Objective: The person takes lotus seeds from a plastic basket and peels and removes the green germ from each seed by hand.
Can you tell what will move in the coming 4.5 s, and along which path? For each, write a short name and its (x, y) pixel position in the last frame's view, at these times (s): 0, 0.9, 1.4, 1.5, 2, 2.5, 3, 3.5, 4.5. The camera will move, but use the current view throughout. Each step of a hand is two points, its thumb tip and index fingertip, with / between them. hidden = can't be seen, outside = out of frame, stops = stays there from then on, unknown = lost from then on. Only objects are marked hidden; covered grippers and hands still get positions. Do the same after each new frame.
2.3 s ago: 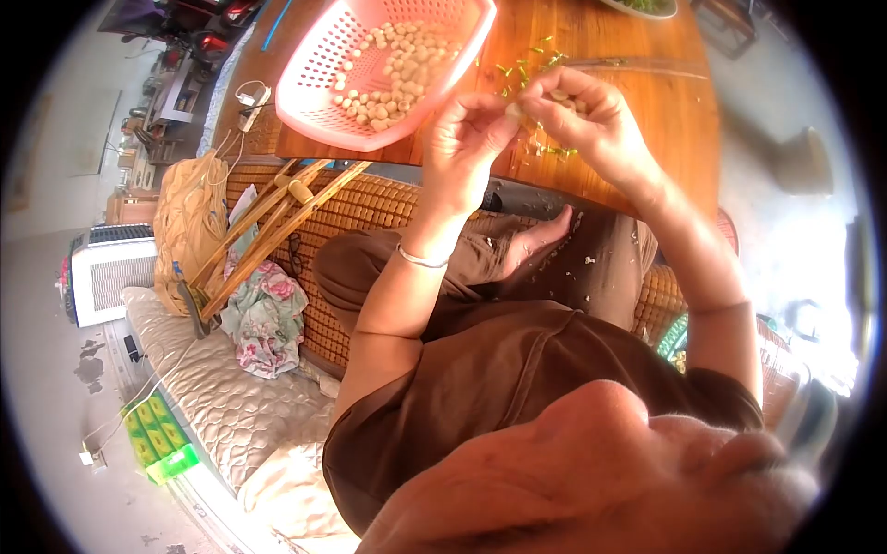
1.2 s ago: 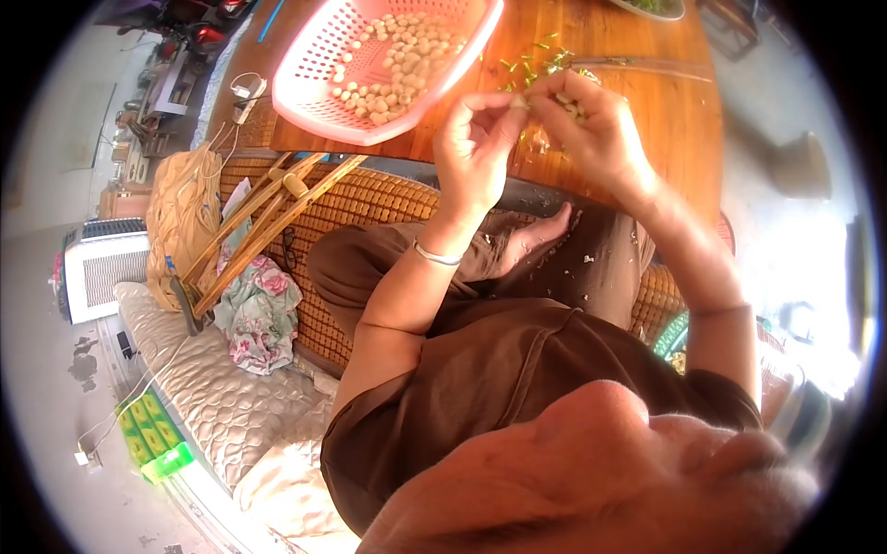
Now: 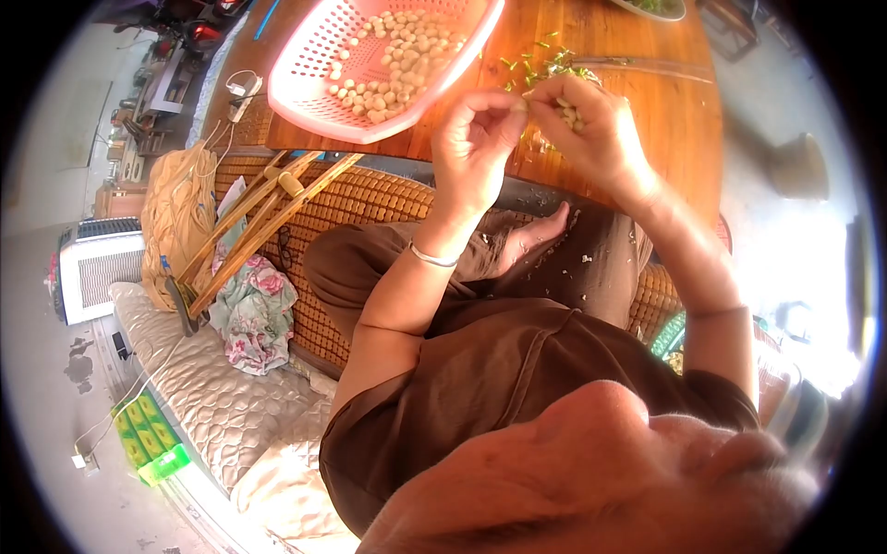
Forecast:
pale lotus seed: (524, 102) (521, 105) (515, 103) (511, 104) (512, 103) (512, 102) (515, 102) (510, 101) (503, 96)
handful of peeled lotus seeds: (568, 114) (574, 106) (575, 104) (573, 105) (576, 102) (577, 100) (571, 103) (573, 102) (583, 93)
left hand: (522, 116)/(516, 100) (515, 112)/(514, 94) (512, 111)/(511, 93) (511, 114)/(508, 96) (505, 109)/(509, 95) (506, 114)/(505, 96) (507, 111)/(506, 94) (506, 108)/(504, 92) (498, 107)/(497, 87)
right hand: (539, 107)/(545, 100) (546, 100)/(554, 94) (546, 100)/(551, 93) (545, 100)/(550, 93) (547, 98)/(551, 90) (548, 95)/(551, 90) (534, 105)/(538, 97) (538, 102)/(543, 94) (546, 91)/(551, 86)

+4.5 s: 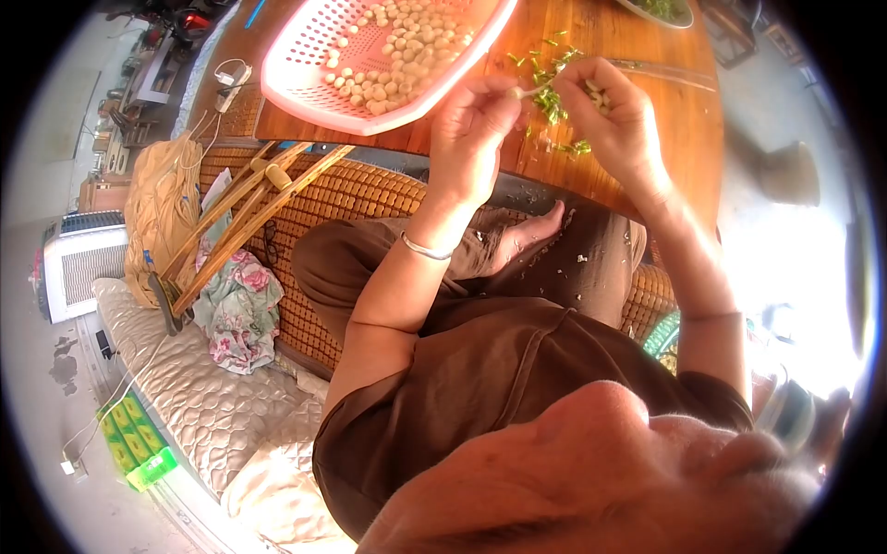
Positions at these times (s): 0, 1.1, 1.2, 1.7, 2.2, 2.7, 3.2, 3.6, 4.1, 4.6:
pale lotus seed: (516, 93) (514, 93) (515, 93) (517, 92) (514, 90) (520, 90) (525, 94) (525, 97) (530, 98) (537, 101)
handful of peeled lotus seeds: (597, 96) (605, 90) (607, 89) (614, 81) (619, 71) (607, 80) (595, 89) (591, 94) (585, 101) (580, 105)
thin strip of lotus seed skin: (535, 90) (541, 85) (543, 84) (544, 77) (549, 70) (591, 74) (589, 103) (586, 131) (581, 169) (581, 169)
left hand: (511, 103)/(510, 83) (512, 104)/(508, 82) (510, 105)/(508, 83) (512, 105)/(506, 86) (509, 99)/(504, 84) (516, 114)/(514, 95) (518, 116)/(515, 91) (526, 120)/(520, 92) (528, 108)/(525, 90) (534, 112)/(532, 102)
right hand: (559, 90)/(565, 86) (570, 79)/(571, 75) (572, 79)/(572, 76) (579, 69)/(578, 71) (586, 59)/(587, 63) (581, 68)/(590, 63) (568, 78)/(571, 67) (579, 71)/(579, 62) (547, 104)/(536, 90) (545, 107)/(545, 94)

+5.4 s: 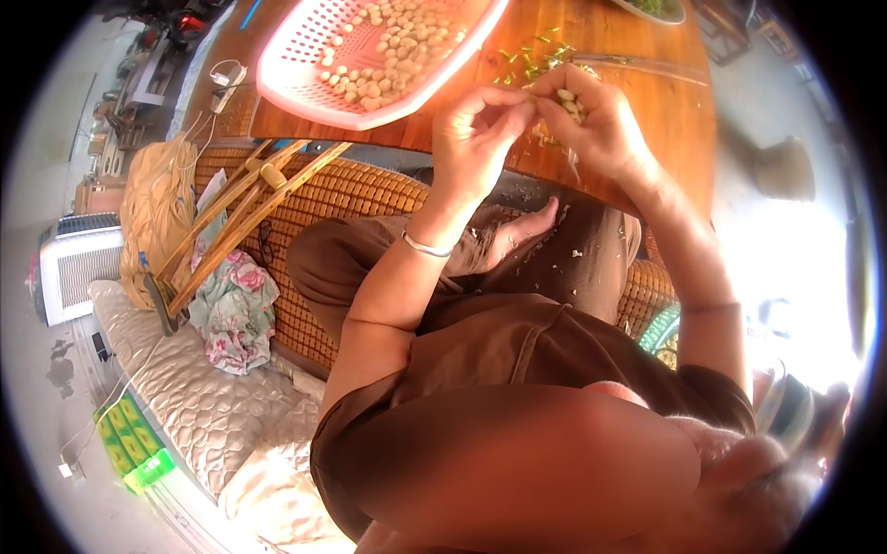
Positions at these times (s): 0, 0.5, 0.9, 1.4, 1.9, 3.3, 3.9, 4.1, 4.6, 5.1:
pale lotus seed: (532, 97) (532, 98) (515, 95) (515, 97) (523, 91) (526, 97) (540, 89) (566, 79) hidden hidden
handful of peeled lotus seeds: (571, 105) (576, 89) (586, 102) (565, 96) (563, 96) (594, 70) (593, 89) (592, 96) (590, 93) (601, 80)
left hand: (529, 110)/(527, 99) (511, 101)/(520, 96) (505, 94)/(515, 82) (508, 93)/(515, 84) (516, 95)/(517, 86) (520, 98)/(515, 91) (533, 89)/(534, 83) (560, 82)/(558, 73) (558, 76)/(541, 65) (538, 92)/(527, 68)
right hand: (542, 105)/(541, 94) (550, 94)/(543, 97) (570, 67)/(552, 70) (532, 100)/(528, 94) (532, 103)/(531, 98) (567, 62)/(565, 50) (580, 51)/(564, 52) (572, 53)/(552, 59) (574, 60)/(548, 60) (588, 52)/(563, 42)

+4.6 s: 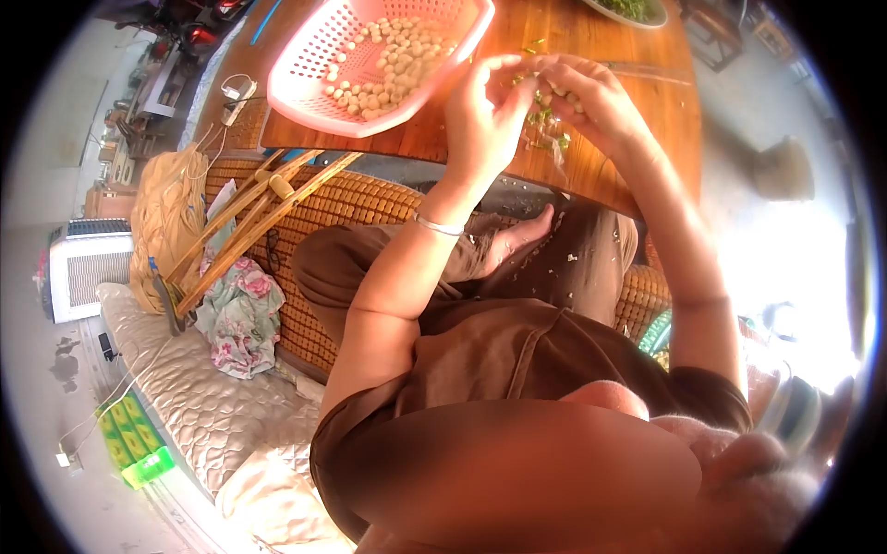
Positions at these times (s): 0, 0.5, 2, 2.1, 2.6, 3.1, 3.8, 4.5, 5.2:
left hand: (536, 82)/(520, 72) (522, 99)/(510, 77) (552, 119)/(547, 95) (552, 119)/(548, 94) (530, 123)/(530, 106) (328, 80)/(329, 78) (380, 52)/(384, 37) (502, 93)/(497, 77) (504, 97)/(491, 81)
right hand: (550, 66)/(527, 69) (564, 58)/(542, 51) (710, 349)/(707, 353) (704, 349)/(705, 353) (718, 251)/(713, 249) (535, 61)/(534, 56) (524, 67)/(530, 61) (528, 65)/(521, 72) (513, 86)/(507, 75)

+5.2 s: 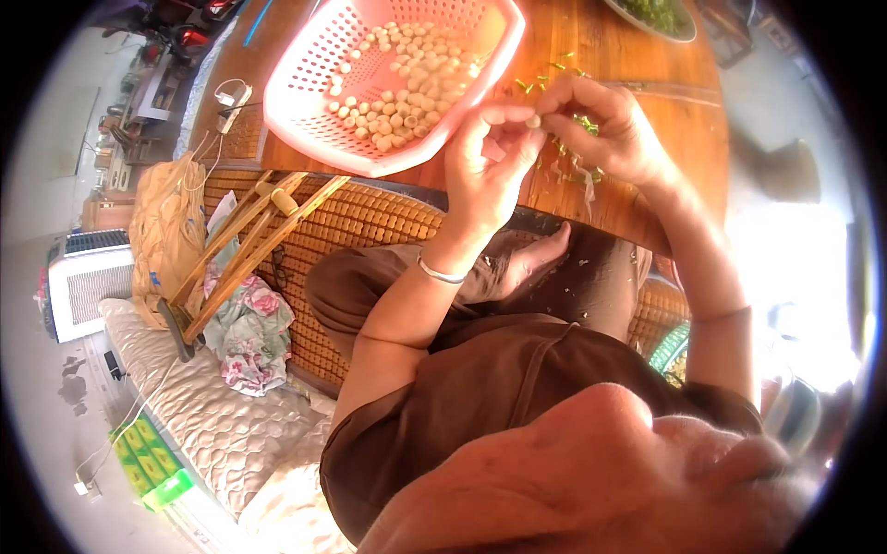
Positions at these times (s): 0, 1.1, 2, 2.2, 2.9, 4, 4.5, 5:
right hand: (552, 122)/(546, 109) (548, 124)/(556, 116) (553, 116)/(549, 108) (554, 119)/(552, 108) (554, 123)/(552, 111) (563, 117)/(564, 109) (558, 119)/(557, 110) (563, 121)/(565, 111)

